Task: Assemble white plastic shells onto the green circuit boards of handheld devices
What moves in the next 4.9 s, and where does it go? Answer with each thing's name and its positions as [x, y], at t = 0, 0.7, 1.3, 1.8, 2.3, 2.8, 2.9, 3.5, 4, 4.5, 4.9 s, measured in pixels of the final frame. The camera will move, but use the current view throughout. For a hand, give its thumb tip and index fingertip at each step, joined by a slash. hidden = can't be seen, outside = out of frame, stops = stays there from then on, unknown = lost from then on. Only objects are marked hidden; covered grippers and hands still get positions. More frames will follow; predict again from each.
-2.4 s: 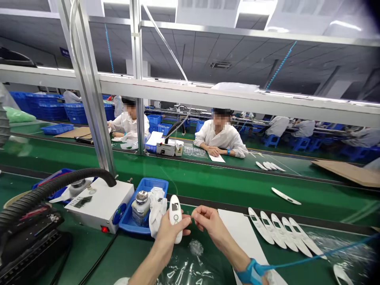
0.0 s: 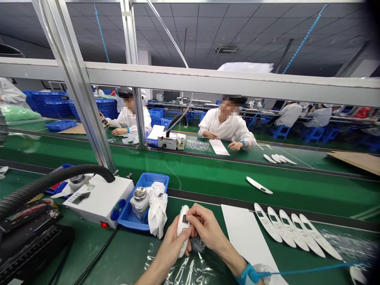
white assembled handheld thermometer: [183, 230] [183, 229] [182, 229] [183, 230] [182, 230] [187, 236] [190, 235] [187, 235] [191, 236] stops
left hand: [193, 224]/[191, 219] [194, 226]/[192, 219] [194, 225]/[192, 224] [192, 229]/[192, 221] [189, 220]/[190, 227] [192, 225]/[194, 232] [191, 224]/[194, 233] [188, 220]/[191, 232] [196, 229]/[195, 234] [188, 222]/[197, 236] [192, 224]/[193, 233]
right hand: [187, 215]/[188, 222] [189, 215]/[188, 224] [188, 215]/[188, 224] [188, 216]/[188, 225] [188, 214]/[188, 217] [189, 214]/[183, 214] [190, 212]/[183, 213] [187, 222]/[183, 212] stops

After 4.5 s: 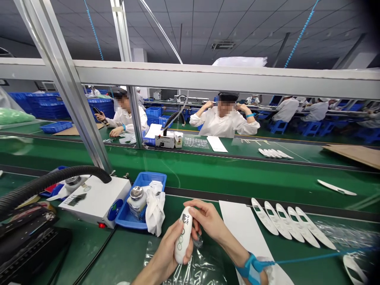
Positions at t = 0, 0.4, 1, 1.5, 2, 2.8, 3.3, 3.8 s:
white assembled handheld thermometer: [183, 234] [182, 234] [187, 231] [205, 171] [201, 176] stops
left hand: [185, 219]/[194, 233] [188, 221]/[190, 230] [192, 234]/[187, 219] [183, 223]/[182, 211] [182, 222]/[184, 218] [176, 226]/[183, 227] [174, 224]/[180, 225] [174, 224]/[180, 223]
right hand: [188, 207]/[183, 207] [186, 210]/[183, 209] [194, 227]/[189, 219] [212, 176]/[212, 173] [222, 177]/[223, 175] unknown

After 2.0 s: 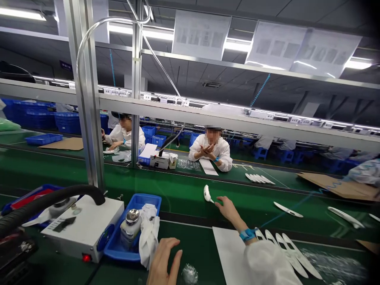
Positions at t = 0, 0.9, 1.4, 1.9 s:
left hand: [180, 250]/[181, 245] [173, 254]/[180, 255] [171, 253]/[177, 253] [172, 252]/[178, 251]

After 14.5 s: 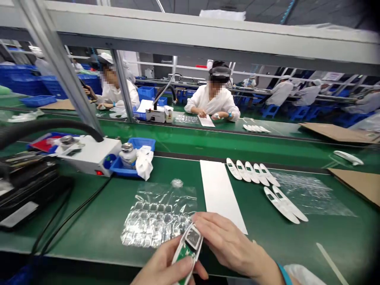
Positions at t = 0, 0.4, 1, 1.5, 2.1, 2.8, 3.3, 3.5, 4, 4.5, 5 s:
white device body with exposed green circuit board: [187, 255] [173, 251] [174, 248] [145, 254] [134, 257] [138, 253] [144, 260] [146, 263] [152, 270] [118, 275] [124, 276]
white plastic front shell with display window: [281, 205] [281, 205] [281, 205] [281, 205] [281, 205] [281, 205] [278, 203] [271, 203] [170, 262] [141, 263] [142, 265]
left hand: [190, 254]/[197, 245] [179, 253]/[174, 236] [176, 269]/[170, 236] [151, 251]/[154, 246] [139, 246]/[150, 253] [145, 244]/[151, 246] unknown
right hand: [208, 238]/[197, 225] [183, 256]/[179, 251] [182, 256]/[178, 263] [190, 185]/[190, 191] [171, 203]/[172, 209] [177, 201]/[176, 204] [269, 189]/[271, 190] [265, 190]/[270, 196] [172, 229]/[170, 226] [169, 205]/[171, 212] [147, 234]/[151, 248]

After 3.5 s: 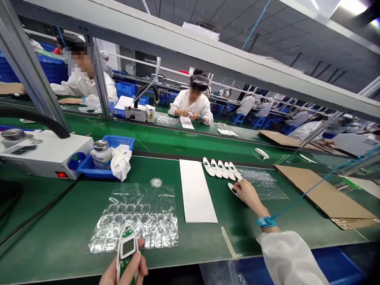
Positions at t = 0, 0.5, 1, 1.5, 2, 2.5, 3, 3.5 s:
white device body with exposed green circuit board: [121, 265] [127, 272] outside outside [95, 284] outside outside outside
white plastic front shell with display window: [238, 195] [148, 259] [116, 267] [117, 268] [120, 268] outside outside outside
right hand: [234, 184]/[237, 189] [151, 226]/[149, 224] [148, 204]/[150, 211] [123, 235]/[127, 249] [128, 235]/[131, 242] [82, 279]/[97, 270] outside outside

